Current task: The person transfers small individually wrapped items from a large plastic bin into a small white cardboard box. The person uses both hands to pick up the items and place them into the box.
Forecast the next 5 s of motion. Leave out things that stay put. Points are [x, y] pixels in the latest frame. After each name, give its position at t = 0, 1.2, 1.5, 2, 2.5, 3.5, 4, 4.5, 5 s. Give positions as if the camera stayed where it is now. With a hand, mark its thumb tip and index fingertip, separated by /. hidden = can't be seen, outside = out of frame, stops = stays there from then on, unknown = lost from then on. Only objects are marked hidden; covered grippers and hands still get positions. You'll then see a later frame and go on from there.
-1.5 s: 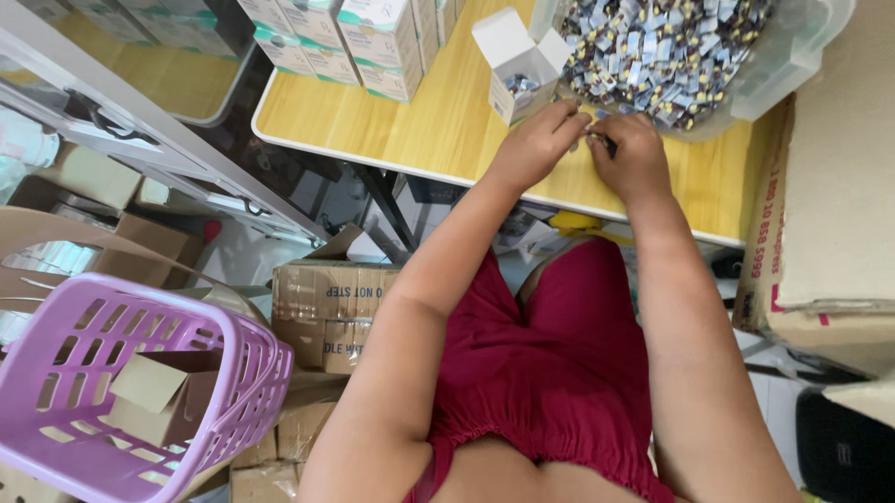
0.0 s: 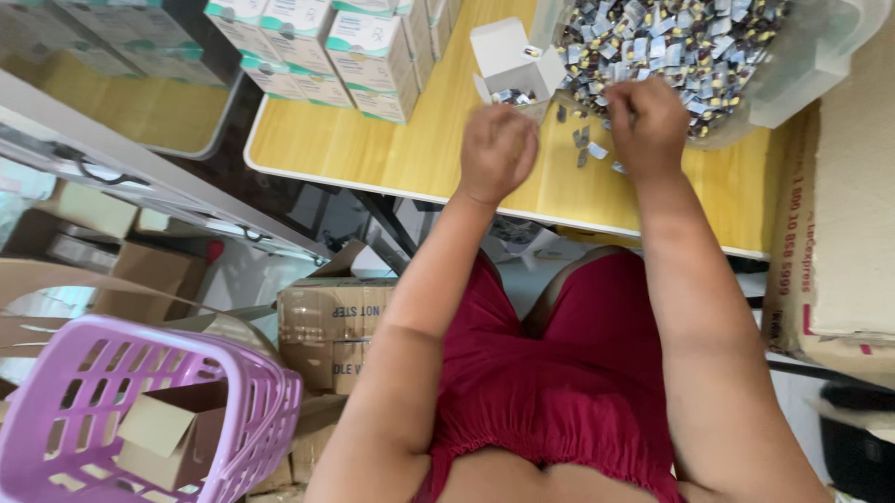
left hand: [537, 134]/[532, 120] [578, 149]/[584, 139] [579, 143]/[582, 142] [576, 146]/[580, 144] [556, 115]/[552, 112] [579, 138]/[585, 121] [571, 149]/[580, 143] [572, 151]/[586, 142] [573, 152]/[593, 132]
right hand: [608, 93]/[608, 94] [569, 56]/[564, 36] [539, 59]/[539, 46] [533, 63]/[534, 54] [608, 137]/[614, 114] [591, 83]/[594, 71] [643, 84]/[646, 80] [600, 163]/[609, 134] [604, 163]/[612, 132]

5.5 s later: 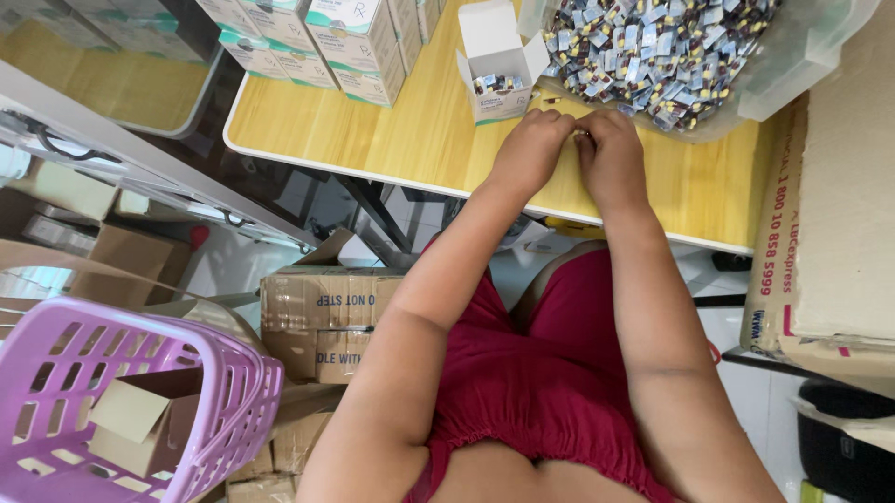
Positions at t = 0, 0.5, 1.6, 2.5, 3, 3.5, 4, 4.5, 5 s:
small foil-wrapped capsule: [551, 101] [551, 101] [530, 95] hidden hidden hidden hidden hidden hidden
left hand: [558, 139]/[570, 131] [509, 69]/[521, 52] [567, 167]/[567, 163] [551, 138]/[554, 132] [508, 78]/[511, 61] [554, 156]/[561, 125] [542, 144]/[555, 134] [538, 144]/[551, 136] [543, 146]/[555, 142]
right hand: [580, 138]/[578, 125] [576, 139]/[577, 126] [544, 101]/[534, 88] [553, 125]/[553, 121] [547, 125]/[551, 119] [558, 76]/[564, 62] [583, 132]/[577, 121] [543, 74]/[543, 60] [617, 139]/[609, 126]

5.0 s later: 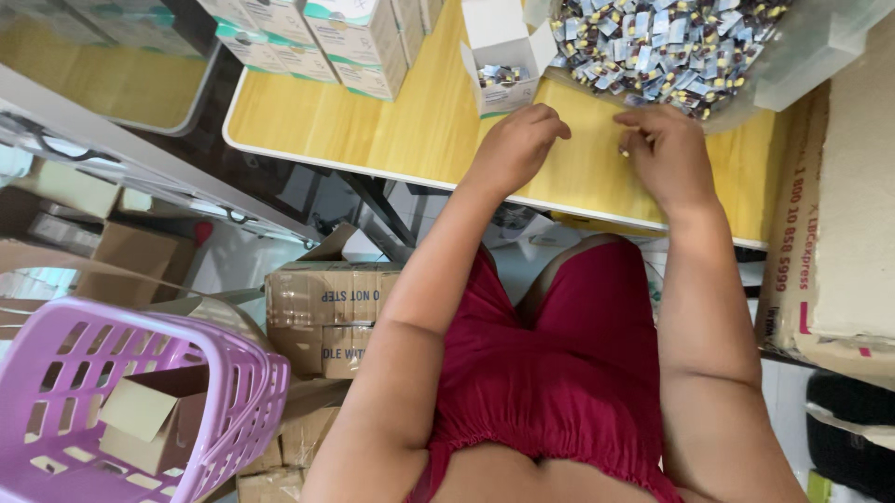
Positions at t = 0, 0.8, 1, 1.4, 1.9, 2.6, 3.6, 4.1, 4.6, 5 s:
small foil-wrapped capsule: hidden hidden hidden hidden hidden hidden [578, 117] [600, 98] hidden hidden
left hand: [549, 138]/[562, 135] [578, 142]/[581, 140] [579, 152]/[578, 150] [573, 153]/[578, 148] [577, 134]/[593, 116] [599, 97]/[612, 86] [522, 39]/[519, 31] [589, 122]/[600, 108] [582, 127]/[599, 120] [524, 53]/[534, 29]
right hand: [627, 131]/[618, 117] [619, 131]/[619, 120] [591, 91]/[596, 76] [609, 41]/[597, 30] [641, 92]/[643, 72] [651, 72]/[666, 48] [629, 81]/[634, 75] [616, 98]/[620, 83] [625, 75]/[629, 65] [626, 69]/[630, 64]

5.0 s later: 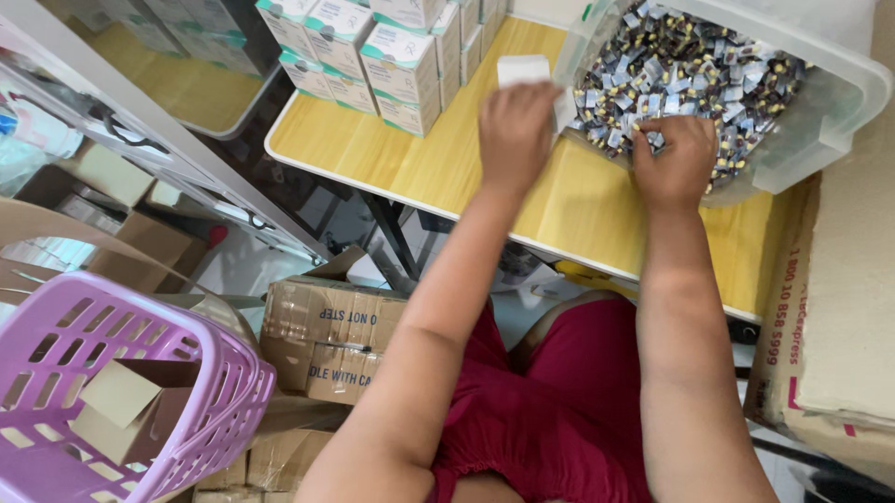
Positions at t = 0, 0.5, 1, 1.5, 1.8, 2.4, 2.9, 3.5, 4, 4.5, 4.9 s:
small foil-wrapped capsule: [636, 127] [644, 122] [567, 110] hidden hidden hidden hidden hidden hidden hidden hidden
small foil-wrapped capsule: hidden hidden hidden [618, 186] [618, 186] [618, 186] hidden hidden [580, 175] hidden hidden
small foil-wrapped capsule: hidden hidden hidden hidden [616, 154] [630, 132] [603, 105] hidden hidden hidden hidden
left hand: [552, 112]/[563, 94] [611, 154]/[615, 129] [605, 156]/[612, 140] [615, 146]/[617, 140] [618, 144]/[622, 132] [550, 93]/[553, 89] [584, 183]/[594, 174] [579, 177]/[592, 175] [560, 154]/[567, 146] [583, 161]/[587, 152] [611, 169]/[613, 154]
right hand: [641, 138]/[645, 135] [646, 133]/[653, 131] [568, 119]/[578, 108] [625, 149]/[630, 134] [623, 148]/[628, 138] [637, 135]/[642, 134] [606, 115]/[613, 109] [603, 166]/[603, 155] [593, 177]/[591, 171] [586, 176]/[592, 169] [629, 138]/[636, 133]

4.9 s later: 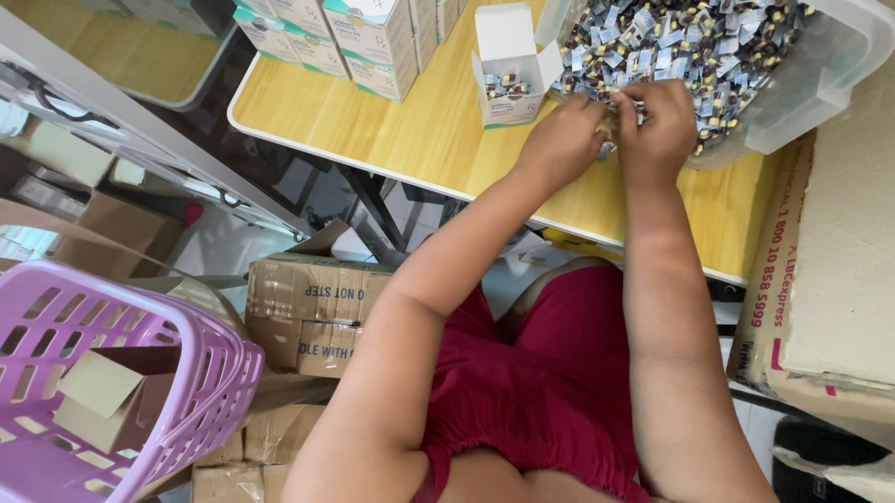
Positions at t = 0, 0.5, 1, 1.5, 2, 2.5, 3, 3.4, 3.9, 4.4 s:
left hand: [599, 134]/[601, 117] [582, 132]/[591, 124] [578, 138]/[587, 129] [577, 132]/[589, 121] [590, 132]/[594, 119] [534, 82]/[538, 79] [585, 146]/[588, 146] [573, 139]/[580, 139] [568, 134]/[588, 98] [566, 135]/[579, 116]
right hand: [618, 99]/[626, 94] [560, 61]/[566, 40] [612, 148]/[613, 138] [591, 93]/[594, 84] [613, 105]/[617, 97] [583, 160]/[594, 155] [620, 100]/[634, 106] [623, 63]/[620, 49] [591, 129]/[601, 105] [606, 124]/[606, 115]

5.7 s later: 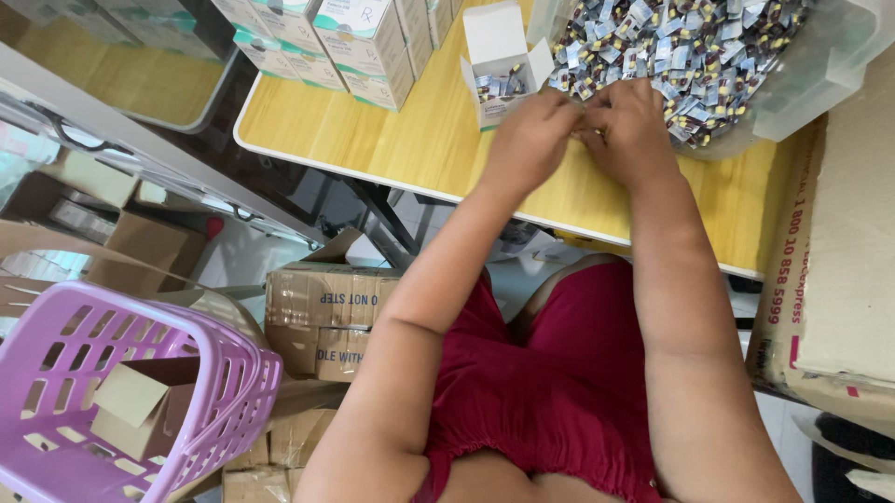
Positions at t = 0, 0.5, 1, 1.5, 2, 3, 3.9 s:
small foil-wrapped capsule: hidden hidden hidden [580, 133] [580, 133] [569, 133] [559, 119]
left hand: [561, 121]/[578, 99] [559, 134]/[577, 95] [555, 133]/[572, 100] [502, 67]/[511, 34] [528, 128]/[528, 121] [560, 148]/[570, 125] [550, 136]/[557, 130]
right hand: [580, 134]/[583, 127] [590, 107]/[595, 108] [599, 136]/[597, 122] [600, 169]/[592, 163] [572, 65]/[567, 59] [589, 130]/[592, 127] [581, 120]/[585, 111]

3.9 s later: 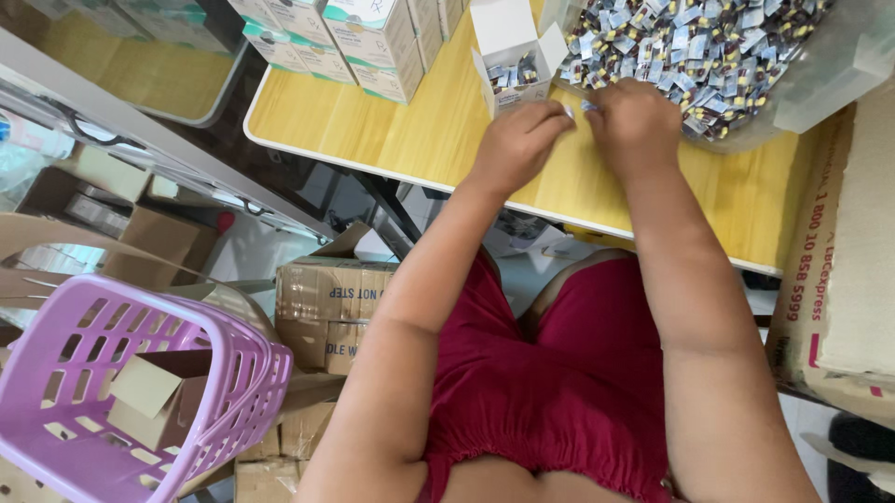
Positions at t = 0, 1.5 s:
right hand: [591, 113]/[595, 104] [603, 141]/[593, 121]

